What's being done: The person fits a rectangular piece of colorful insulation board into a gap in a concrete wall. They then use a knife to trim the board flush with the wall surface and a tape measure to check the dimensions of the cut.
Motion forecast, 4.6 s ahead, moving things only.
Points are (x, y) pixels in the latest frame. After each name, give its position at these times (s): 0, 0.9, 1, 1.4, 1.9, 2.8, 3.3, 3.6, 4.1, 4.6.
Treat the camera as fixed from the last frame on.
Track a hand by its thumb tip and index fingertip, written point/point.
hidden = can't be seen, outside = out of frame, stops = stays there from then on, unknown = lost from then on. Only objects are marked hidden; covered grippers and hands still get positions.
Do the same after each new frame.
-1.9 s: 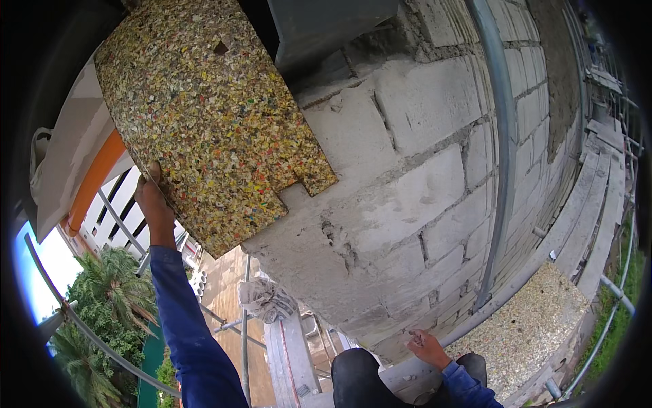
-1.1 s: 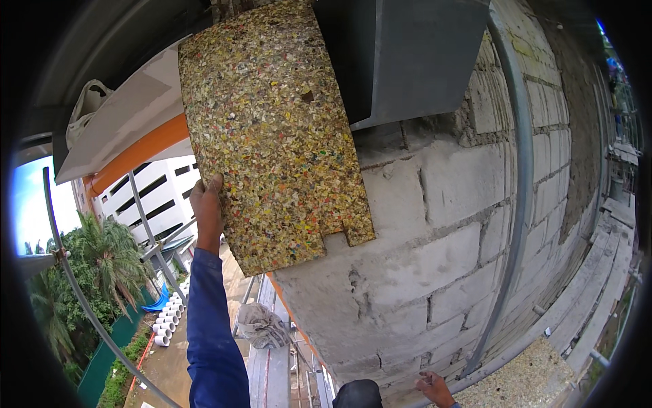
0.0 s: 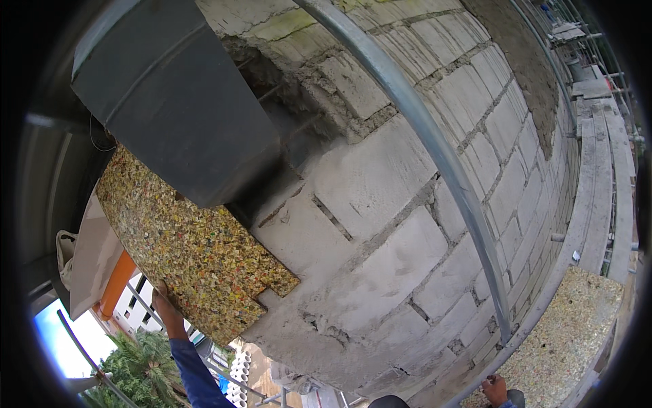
notched multicolored speckled insulation board: (188, 245) (167, 267) (169, 268) (174, 269) (182, 238) (180, 230) (183, 232) (191, 221) (295, 258) (330, 258)
left hand: (159, 281)/(163, 279) (142, 287)/(145, 293) (145, 288)/(147, 292) (143, 290)/(147, 293) (156, 279)/(159, 280) (171, 274)/(175, 268) (218, 300)/(199, 294) (193, 276)/(189, 270) (283, 344)/(278, 333) (322, 330)/(316, 322)
right hand: (483, 383)/(488, 378) (499, 383)/(500, 380) (499, 385)/(501, 380) (497, 387)/(501, 382) (340, 338)/(340, 324) (224, 243)/(231, 229) (212, 249)/(226, 246) (220, 263)/(237, 258) (378, 300)/(391, 280) (403, 281)/(411, 272)

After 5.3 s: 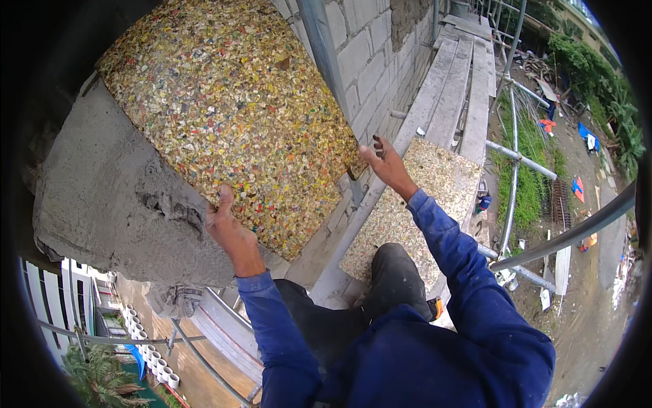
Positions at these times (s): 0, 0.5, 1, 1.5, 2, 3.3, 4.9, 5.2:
notched multicolored speckled insulation board: (244, 133) (239, 120) (189, 113) (231, 150) (264, 230) outside hidden hidden
left hand: (225, 187)/(216, 183) (229, 200)/(219, 193) (211, 216)/(201, 216) (206, 206)/(201, 205) (237, 256)/(224, 262) (178, 89)/(171, 96) (192, 17)/(209, 22) (192, 20)/(205, 27)
right hand: (362, 149)/(375, 139) outside outside outside (262, 12)/outside outside unknown

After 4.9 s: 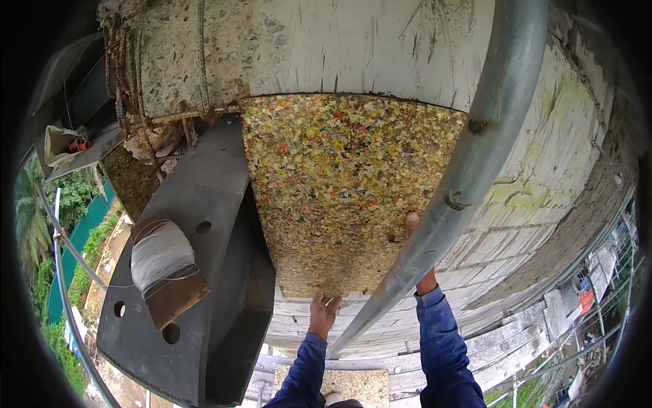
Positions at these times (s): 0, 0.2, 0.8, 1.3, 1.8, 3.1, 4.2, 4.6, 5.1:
notched multicolored speckled insulation board: (341, 209) (352, 203) (353, 203) (350, 207) (356, 216) (355, 235) (351, 225) (359, 215) (358, 217)
left hand: (317, 288)/(328, 286) (317, 287)/(325, 286) (320, 288)/(326, 290) (323, 292)/(332, 293) (322, 295)/(331, 294) (324, 301)/(330, 303) (314, 293)/(326, 293) (318, 290)/(329, 289) (318, 290)/(330, 288)
right hand: (407, 233)/(415, 221) (408, 228)/(422, 223) (412, 223)/(426, 214) (412, 231)/(436, 213) (414, 234)/(442, 223) (406, 237)/(426, 233) (410, 232)/(437, 218) stops

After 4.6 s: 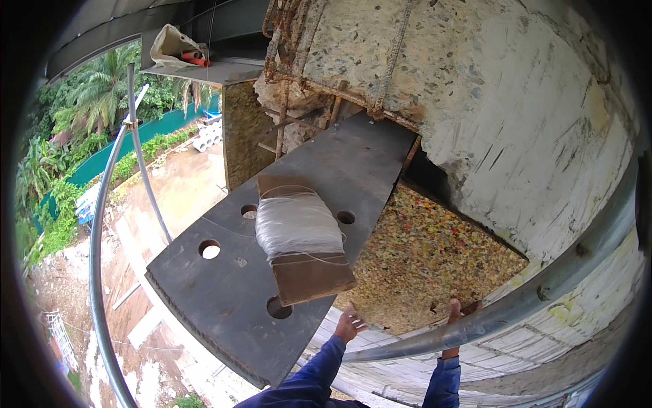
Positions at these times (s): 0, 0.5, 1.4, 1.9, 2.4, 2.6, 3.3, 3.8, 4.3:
notched multicolored speckled insulation board: (420, 265) (418, 266) (403, 276) (415, 268) (423, 264) (422, 268) (412, 274) stops
left hand: (349, 304)/(357, 306) (349, 304)/(358, 305) (344, 302)/(351, 305) (348, 299)/(352, 302) (378, 297)/(372, 288) (376, 295)/(375, 292) (369, 298)/(364, 290) (368, 291)/(361, 292) (364, 287)/(365, 291)
right hand: (453, 302)/(480, 303) (452, 302)/(476, 302) (439, 316)/(454, 306) (450, 303)/(477, 303) (455, 301)/(476, 305) (451, 302)/(472, 303) (446, 305)/(468, 305) stops

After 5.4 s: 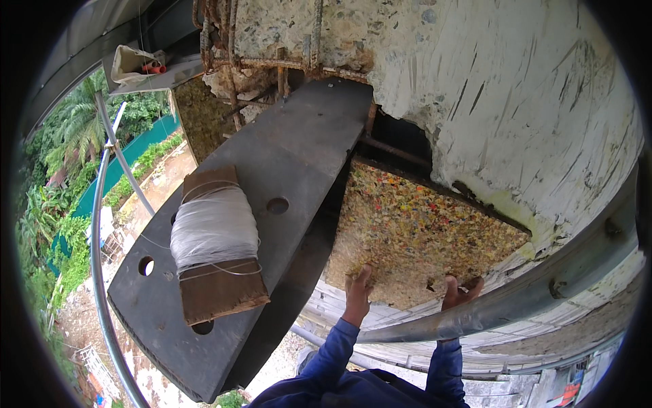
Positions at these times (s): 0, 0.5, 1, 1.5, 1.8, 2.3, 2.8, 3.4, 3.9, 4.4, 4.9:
left hand: (368, 269)/(358, 267) (357, 288)/(345, 290) (343, 284)/(355, 284) (343, 281)/(354, 282) (341, 281)/(353, 283) (343, 281)/(351, 286) (352, 268)/(336, 267) (343, 262)/(328, 251) (344, 260)/(332, 246) (346, 258)/(332, 248) (343, 260)/(331, 253)
right hand: (449, 277)/(476, 276) (453, 275)/(474, 277) (452, 274)/(472, 275) (454, 276)/(473, 271) (453, 276)/(471, 269) (452, 275)/(472, 273) (453, 276)/(473, 273) (447, 283)/(467, 281) (453, 291)/(448, 277) (453, 273)/(459, 270) (456, 272)/(478, 274)

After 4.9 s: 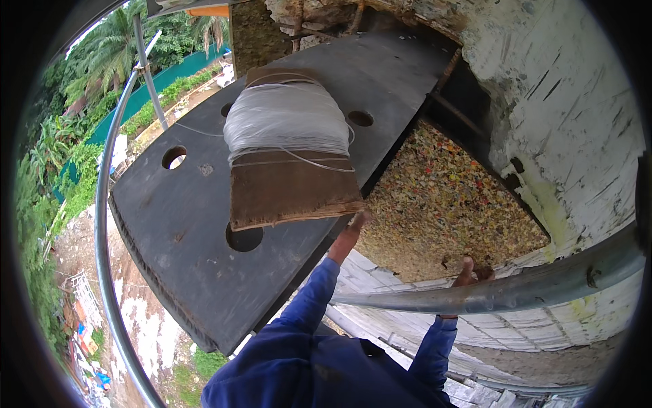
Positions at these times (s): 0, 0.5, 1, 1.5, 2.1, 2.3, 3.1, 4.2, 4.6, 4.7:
notched multicolored speckled insulation board: (440, 210) (437, 212) (440, 213) (442, 217) (441, 214) (441, 212) (435, 216) (431, 215) (414, 236) (404, 238)
left hand: (366, 220)/(355, 211) (353, 228)/(346, 224) (355, 218)/(347, 211) (359, 213)/(349, 204) (359, 213)/(354, 206) (359, 214)/(353, 205) (350, 210)/(344, 200) (347, 217)/(349, 206) (320, 225)/(324, 217) (313, 233)/(319, 226)
right hand: (469, 259)/(487, 267) (468, 258)/(482, 267) (464, 259)/(481, 267) (464, 260)/(483, 268) (466, 259)/(485, 267) (466, 260)/(484, 267) (464, 258)/(480, 268) (461, 260)/(478, 270) (440, 271)/(444, 272) (431, 275)/(431, 274)

